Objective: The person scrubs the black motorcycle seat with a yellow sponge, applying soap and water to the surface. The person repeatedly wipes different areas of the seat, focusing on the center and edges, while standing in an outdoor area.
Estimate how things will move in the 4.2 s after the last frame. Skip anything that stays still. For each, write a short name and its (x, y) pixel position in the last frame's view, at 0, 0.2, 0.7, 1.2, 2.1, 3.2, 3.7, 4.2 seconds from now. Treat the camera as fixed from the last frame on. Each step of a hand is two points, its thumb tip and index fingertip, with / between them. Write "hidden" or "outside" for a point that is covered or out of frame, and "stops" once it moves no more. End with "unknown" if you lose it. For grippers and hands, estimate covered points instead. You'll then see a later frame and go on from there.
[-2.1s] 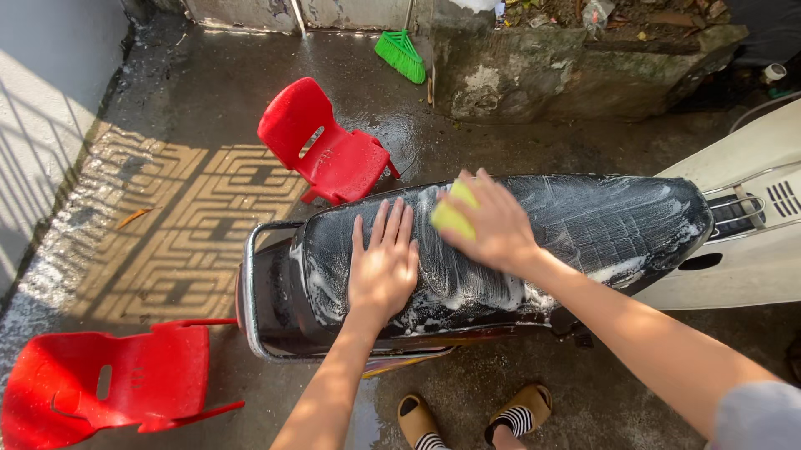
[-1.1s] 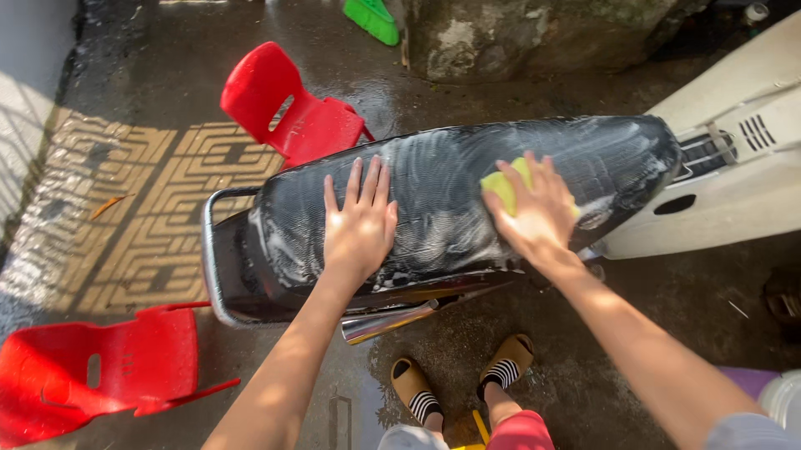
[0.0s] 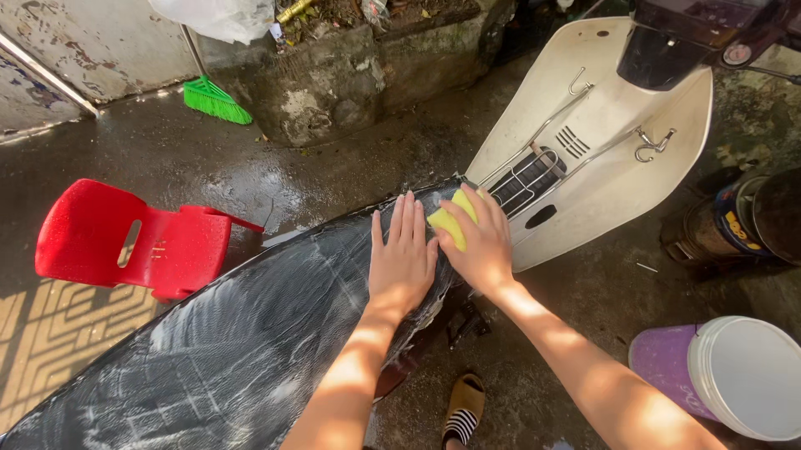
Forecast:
yellow sponge cloth: (456, 217) (466, 182) (462, 179) (470, 186) (489, 213) (349, 402) outside (276, 366)
left hand: (436, 242)/(420, 206) (452, 219)/(432, 188) (470, 196)/(454, 177) (467, 197)/(448, 160) (473, 220)/(468, 185) outside/(330, 414) outside outside/(123, 446)
right hand: (440, 231)/(443, 204) (451, 179)/(459, 177) (454, 178)/(448, 174) (465, 185)/(458, 176) (481, 212)/(484, 200) (325, 416)/(341, 395) outside (241, 377)/(249, 354)

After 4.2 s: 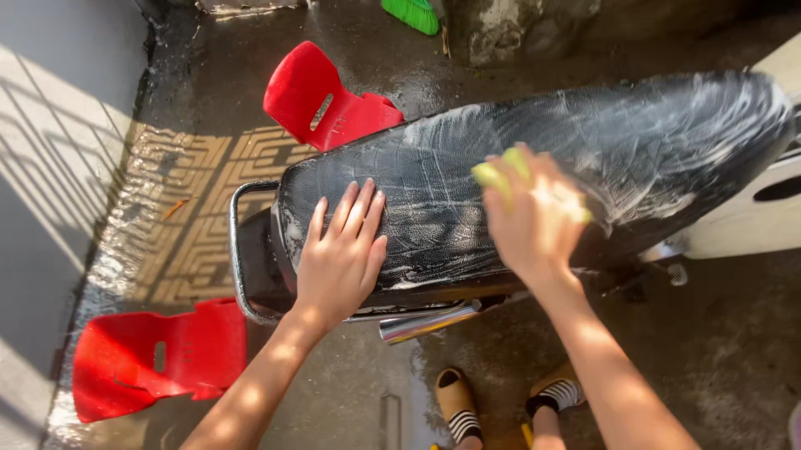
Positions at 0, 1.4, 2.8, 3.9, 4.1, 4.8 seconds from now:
yellow sponge cloth: (519, 183) (554, 87) (504, 99) (312, 163) (295, 162) (301, 171)
left hand: (384, 238)/(384, 196) (404, 181)/(383, 143) (387, 148)/(364, 129) (299, 204)/(273, 170) (298, 203)/(266, 170) (299, 201)/(257, 165)
right hand: (482, 182)/(497, 163) (539, 90)/(543, 94) (488, 89)/(491, 103) (276, 162)/(306, 175) (281, 167)/(295, 160) (292, 179)/(289, 165)

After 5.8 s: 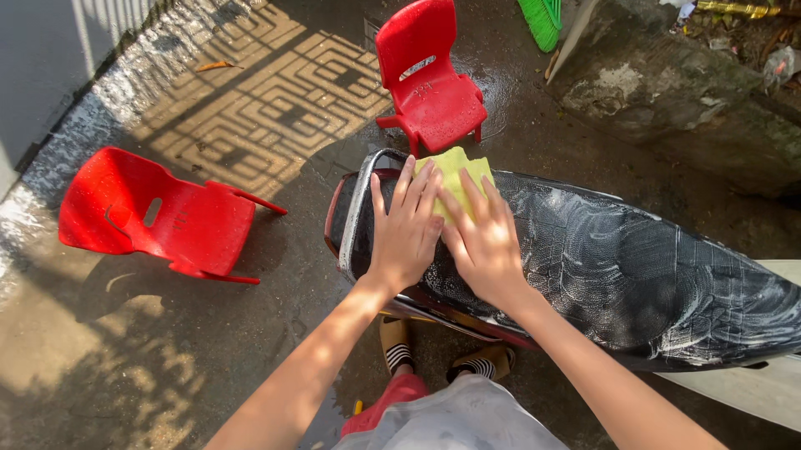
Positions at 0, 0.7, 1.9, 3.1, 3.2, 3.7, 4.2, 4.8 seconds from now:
yellow sponge cloth: (453, 183) (448, 213) (432, 218) (427, 226) (430, 211) (425, 261) (431, 244) (459, 252)
left hand: (444, 216)/(439, 171) (472, 225)/(453, 184) (453, 232)/(461, 191) (443, 232)/(445, 183) (441, 210)/(439, 168) (440, 255)/(450, 224) (463, 250)/(458, 207) (498, 268)/(503, 226)
right hand: (444, 224)/(440, 190) (502, 210)/(513, 180) (500, 213)/(501, 182) (498, 214)/(502, 185) (498, 216)/(502, 185) (497, 216)/(501, 182) (517, 249)/(516, 214) (538, 237)/(548, 207)

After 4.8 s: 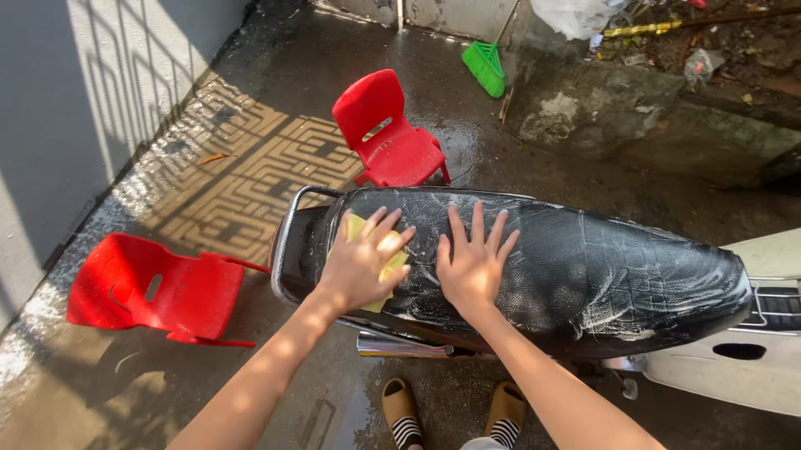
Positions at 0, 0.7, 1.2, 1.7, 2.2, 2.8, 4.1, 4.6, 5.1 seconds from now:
yellow sponge cloth: (373, 260) (371, 251) (392, 242) (405, 237) (439, 269) (459, 220) (591, 280) (634, 261) (666, 251)
left hand: (408, 268)/(413, 233) (401, 276)/(390, 231) (410, 267)/(415, 229) (435, 256)/(435, 220) (469, 287)/(470, 248) (493, 228)/(484, 196) (624, 300)/(627, 260) (675, 278)/(662, 245) (701, 272)/(701, 231)
right hand: (444, 237)/(451, 211) (449, 235)/(455, 211) (450, 237)/(456, 213) (455, 238)/(455, 213) (494, 227)/(492, 200) (508, 248)/(505, 219) (618, 251)/(610, 222) (694, 241)/(679, 239) (705, 251)/(693, 240)

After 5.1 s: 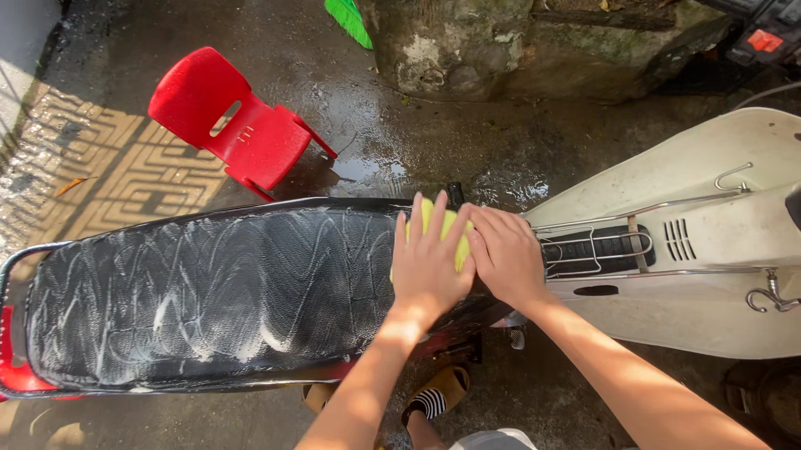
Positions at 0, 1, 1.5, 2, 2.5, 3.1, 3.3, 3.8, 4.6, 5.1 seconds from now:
yellow sponge cloth: (433, 239) (488, 263) (438, 242) (390, 270) (296, 313) (231, 283) (229, 269) (210, 274) (203, 252) (212, 252)
left hand: (469, 256)/(465, 208) (487, 266)/(491, 198) (400, 284)/(397, 241) (322, 298)/(318, 258) (222, 330)/(222, 286) (138, 305)/(126, 265) (146, 304)/(131, 261) (154, 297)/(144, 254) stops
right hand: (472, 231)/(466, 217) (489, 231)/(488, 210) (419, 246)/(430, 219) (348, 281)/(360, 244) (254, 322)/(263, 278) (196, 302)/(195, 262) (181, 276)/(192, 236) (173, 286)/(199, 245) (172, 269)/(173, 238) (165, 276)/(171, 230)

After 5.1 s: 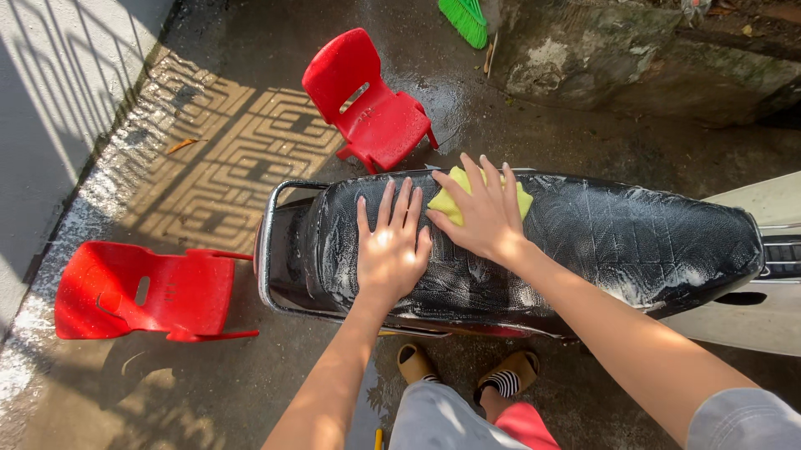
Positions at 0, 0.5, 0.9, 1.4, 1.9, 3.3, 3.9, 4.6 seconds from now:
yellow sponge cloth: (478, 199) (483, 194) (485, 192) (482, 193) (482, 192) (498, 209) (494, 220) (499, 214)
right hand: (432, 215)/(435, 175) (441, 209)/(444, 173) (445, 211)/(443, 172) (441, 212)/(440, 176) (440, 207)/(440, 174) (460, 225)/(461, 188) (451, 236)/(458, 199) (458, 230)/(460, 192)

